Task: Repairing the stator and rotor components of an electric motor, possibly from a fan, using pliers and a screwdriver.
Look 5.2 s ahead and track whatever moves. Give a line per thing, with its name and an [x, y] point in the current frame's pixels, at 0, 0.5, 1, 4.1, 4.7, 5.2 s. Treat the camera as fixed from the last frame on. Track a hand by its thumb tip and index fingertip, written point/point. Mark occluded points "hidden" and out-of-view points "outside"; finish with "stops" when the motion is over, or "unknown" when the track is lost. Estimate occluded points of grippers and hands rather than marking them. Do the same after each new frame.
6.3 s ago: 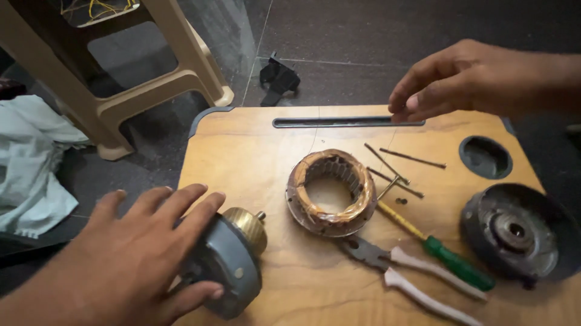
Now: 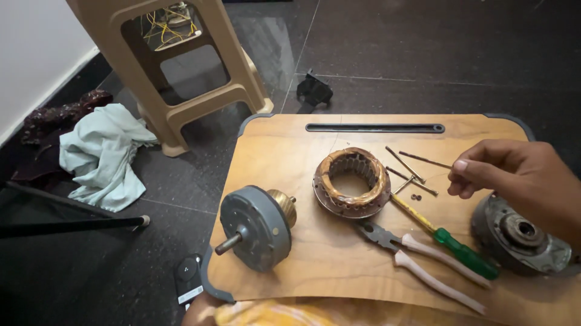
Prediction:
copper-wound stator ring: [351, 183] [351, 183] [351, 183] [351, 183] [351, 183] [369, 183]
right hand: [463, 166]/[462, 173] [462, 166]/[459, 175] [455, 170]/[449, 179] [516, 229]/[514, 221] [432, 169]/[415, 169] [433, 193]/[422, 187]

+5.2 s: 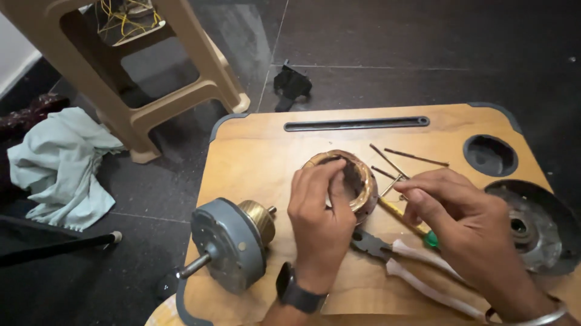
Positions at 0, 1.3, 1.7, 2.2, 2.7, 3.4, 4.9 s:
copper-wound stator ring: [343, 185] [328, 186] [328, 188] [312, 185] [310, 186] [309, 192] [316, 190]
left hand: [337, 176]/[339, 164] [315, 169]/[314, 157] [319, 167]/[327, 159] [331, 178]/[337, 159] [337, 186]/[342, 166] [339, 180]/[343, 173] [335, 178]/[337, 171]
right hand: [410, 195]/[398, 188] [359, 173]/[358, 163] [355, 174]/[355, 168] [351, 173]/[357, 163] [349, 169]/[363, 164] [363, 163]/[360, 158] [343, 236]/[342, 222]

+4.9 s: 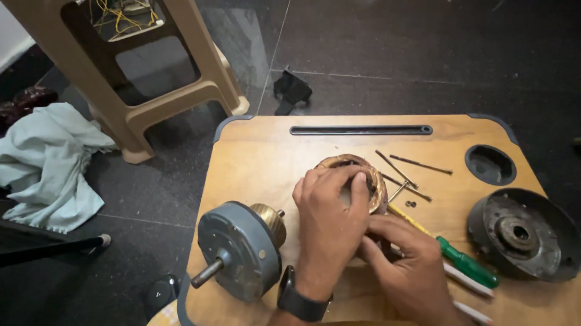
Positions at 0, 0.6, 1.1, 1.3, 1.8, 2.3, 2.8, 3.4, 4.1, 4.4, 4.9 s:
copper-wound stator ring: [356, 186] [358, 196] [368, 200] [371, 201] [368, 197] [360, 192] [353, 192] [352, 192] [351, 190] stops
left hand: [361, 178]/[362, 171] [362, 174]/[363, 169] [368, 165]/[366, 161] [372, 166]/[369, 160] [366, 163]/[362, 156] [360, 162]/[353, 157] [351, 163]/[348, 161] [347, 165]/[346, 160] [322, 160]/[324, 160] [296, 165]/[303, 163] [291, 171]/[298, 163]
right hand: [364, 237]/[362, 223] [367, 191]/[361, 177] [366, 185]/[367, 179] [370, 182]/[373, 179] [375, 185]/[378, 180] [369, 185]/[373, 180] [366, 184]/[368, 180] [371, 186]/[367, 175] [409, 141]/[407, 140] [420, 131]/[410, 132] [377, 172]/[373, 134]

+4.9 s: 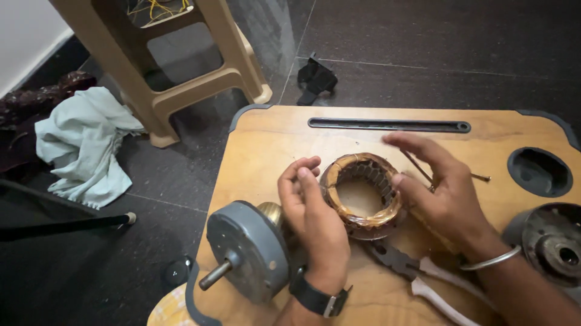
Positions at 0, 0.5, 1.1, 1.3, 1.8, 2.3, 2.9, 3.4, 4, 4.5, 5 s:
rotor with grey end cover and shaft: [248, 249] [257, 252] [271, 266] [269, 283] stops
green-handled screwdriver with yellow shaft: [461, 262] [461, 262] [461, 262] [461, 262] [461, 262] [461, 262] [461, 262] [461, 262] [548, 249] [446, 249] [430, 244]
left hand: [301, 172]/[310, 163] [329, 181]/[321, 165] [338, 310]/[246, 241] [329, 304]/[248, 234] [349, 181]/[342, 158] [343, 167]/[340, 161] [344, 162]/[342, 164] [345, 168]/[343, 161] stops
right hand: [398, 178]/[397, 134] [391, 170]/[386, 145] [416, 145]/[409, 136] [402, 156]/[401, 150] [371, 176]/[377, 158] [368, 172]/[371, 160] [403, 142]/[405, 140] [476, 239]/[486, 233] [526, 271]/[539, 254] [458, 269]/[451, 231] [438, 268]/[436, 229]

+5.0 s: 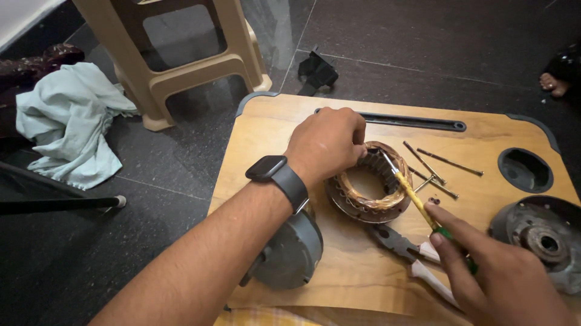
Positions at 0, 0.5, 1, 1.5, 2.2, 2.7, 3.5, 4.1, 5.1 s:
green-handled screwdriver with yellow shaft: [433, 224] [435, 222] [430, 221] [435, 218] [425, 222] [418, 222] [462, 239] [493, 270] [480, 249]
left hand: [360, 151]/[357, 144] [361, 150]/[358, 145] [364, 145]/[366, 144] [368, 144]/[371, 144] [359, 144]/[370, 144] [364, 145]/[368, 141] [372, 146]/[377, 138] [374, 133]/[369, 134] [363, 142]/[347, 76]
right hand: [435, 248]/[434, 214] [441, 247]/[434, 216] [432, 246]/[429, 212] [436, 248]/[430, 215] [424, 247]/[420, 209] [420, 237]/[419, 207] [467, 258]/[474, 231] [488, 283]/[500, 265] [479, 271]/[481, 242]

